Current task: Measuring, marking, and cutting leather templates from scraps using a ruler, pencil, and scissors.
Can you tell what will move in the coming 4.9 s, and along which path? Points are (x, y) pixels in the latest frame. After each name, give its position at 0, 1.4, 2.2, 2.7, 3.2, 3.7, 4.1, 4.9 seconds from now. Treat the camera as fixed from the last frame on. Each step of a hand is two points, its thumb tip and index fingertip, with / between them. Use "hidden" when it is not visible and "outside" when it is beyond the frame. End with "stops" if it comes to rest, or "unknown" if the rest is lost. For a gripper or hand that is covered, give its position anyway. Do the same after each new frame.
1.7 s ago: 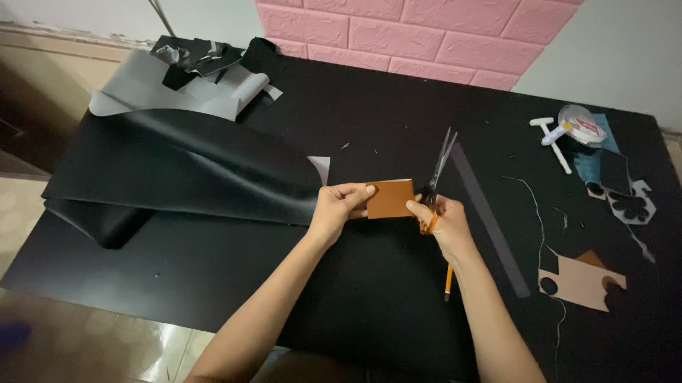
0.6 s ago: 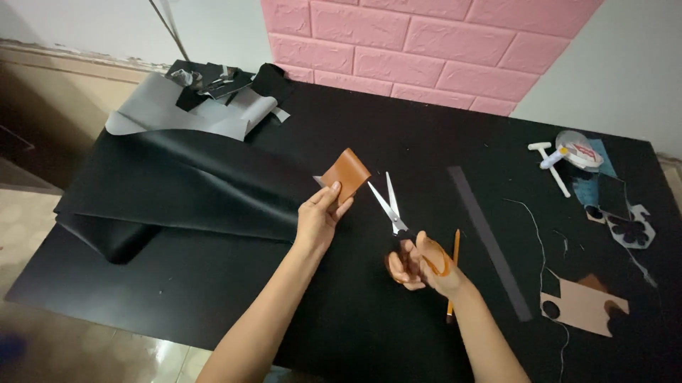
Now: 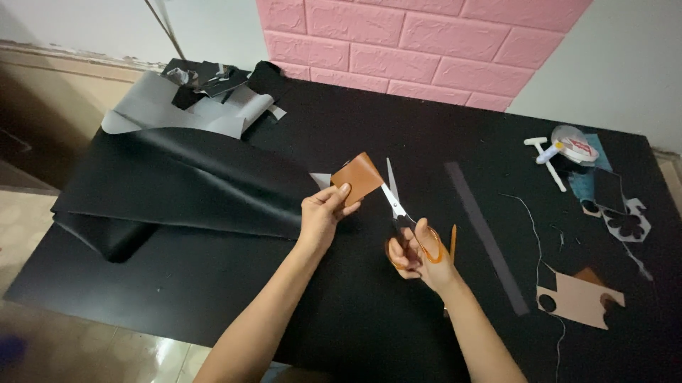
orange-handled scissors: (401, 216) (394, 218) (393, 216) (395, 211) (391, 216) (395, 215) (446, 197) (476, 206)
brown leather rectangle with beige back: (357, 179) (351, 174) (354, 176) (361, 180) (359, 181) (362, 186) (360, 183) (410, 217)
left hand: (348, 186)/(348, 190) (345, 179)/(346, 181) (345, 184)/(345, 188) (352, 188)/(356, 193) (355, 184)/(353, 192) (358, 187)/(354, 197) (353, 187)/(353, 188) (381, 237)/(398, 216)
right hand: (422, 213)/(395, 251) (406, 219)/(401, 254) (401, 219)/(390, 255) (400, 228)/(390, 253) (396, 221)/(395, 255) (404, 215)/(393, 249) (453, 197)/(433, 228) (466, 206)/(457, 215)

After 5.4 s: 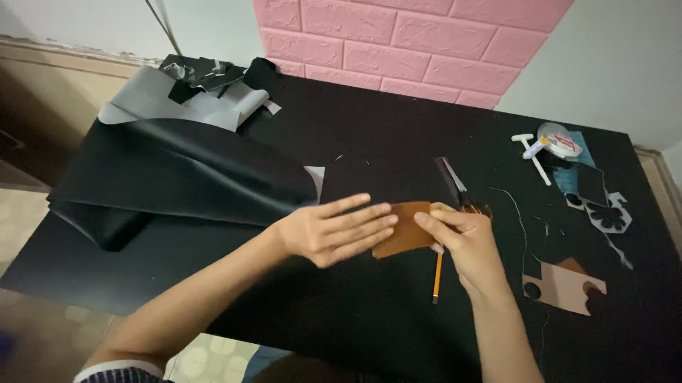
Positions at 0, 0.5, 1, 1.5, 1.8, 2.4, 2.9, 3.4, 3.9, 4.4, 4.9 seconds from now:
brown leather rectangle with beige back: (404, 229) (412, 208) (413, 209) (413, 209) (398, 231) (412, 209) (408, 208) (431, 205) stops
left hand: (370, 244)/(396, 236) (397, 203)/(399, 197) (396, 201)/(400, 197) (398, 202)/(400, 198) (388, 217)/(391, 214) (411, 190)/(409, 190) (412, 190)/(410, 184) (420, 203)/(418, 197) (421, 202)/(422, 205) stops
right hand: (411, 214)/(413, 224) (425, 202)/(428, 215) (423, 201)/(429, 213) (423, 196)/(423, 206) (414, 223)/(414, 199) (429, 195)/(432, 198) (426, 198)/(426, 198) (461, 195)/(461, 197) (446, 192)/(449, 190) stops

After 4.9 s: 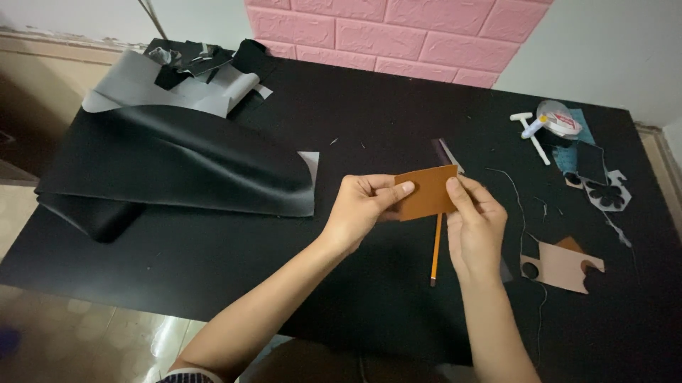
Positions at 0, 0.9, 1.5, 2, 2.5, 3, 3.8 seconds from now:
orange-handled scissors: (452, 159) (452, 159) (452, 159) (461, 162) (428, 149) (412, 157) (407, 154)
brown leather rectangle with beige back: (426, 193) (425, 178) (382, 172) (361, 165) (376, 125) (378, 121) (376, 119)
left hand: (414, 186)/(416, 188) (396, 200)/(383, 187) (392, 179)/(387, 186) (372, 171)/(363, 179) (398, 127)/(388, 127) (398, 122)/(389, 124) (395, 121)/(388, 120)
right hand: (440, 171)/(443, 170) (436, 186)/(437, 187) (414, 165)/(415, 166) (464, 194)/(473, 193) (423, 203)/(422, 198) (399, 221)/(407, 225) (395, 208)/(403, 224)

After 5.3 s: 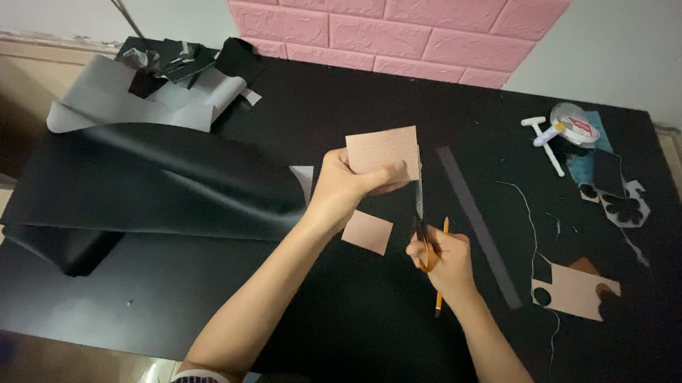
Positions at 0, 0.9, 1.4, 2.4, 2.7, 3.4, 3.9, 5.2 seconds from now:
orange-handled scissors: (420, 221) (423, 219) (424, 217) (427, 214) (461, 201) (437, 195) (425, 208) (427, 212)
brown leather rectangle with beige back: (383, 156) (388, 163) (390, 164) (396, 169) (387, 171) (352, 179) (350, 194) (375, 138)
left hand: (408, 169)/(399, 157) (407, 174)/(400, 157) (412, 178)/(404, 161) (419, 183)/(409, 165) (406, 190)/(398, 175) (345, 188)/(347, 184) (355, 195)/(353, 189) (389, 142)/(390, 126)
right hand: (405, 243)/(408, 255) (406, 236)/(411, 256) (403, 236)/(408, 254) (408, 232)/(414, 251) (435, 211)/(432, 231) (438, 209)/(447, 202) (412, 223)/(425, 232) (411, 239)/(420, 246)

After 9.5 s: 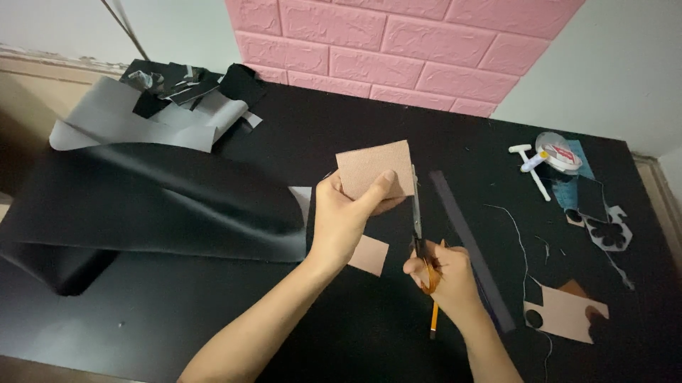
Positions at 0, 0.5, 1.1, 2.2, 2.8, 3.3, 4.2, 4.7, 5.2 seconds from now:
orange-handled scissors: (419, 238) (419, 237) (418, 237) (422, 235) (425, 236) (426, 235) (429, 235) (429, 231) (436, 213)
brown leather rectangle with beige back: (375, 172) (380, 176) (378, 175) (382, 179) (389, 186) (390, 186) (395, 193) (392, 188) (322, 255)
left hand: (388, 176)/(390, 160) (394, 181)/(389, 168) (393, 179)/(394, 178) (397, 184)/(392, 168) (414, 192)/(400, 179) (415, 189)/(402, 176) (415, 196)/(406, 184) (415, 195)/(412, 181) (309, 266)/(317, 253)
right hand: (402, 263)/(413, 273) (402, 262)/(412, 275) (403, 259)/(415, 275) (403, 262)/(415, 271) (400, 259)/(415, 275) (405, 254)/(411, 265) (401, 253)/(411, 273) (402, 253)/(411, 263) (438, 225)/(448, 223)

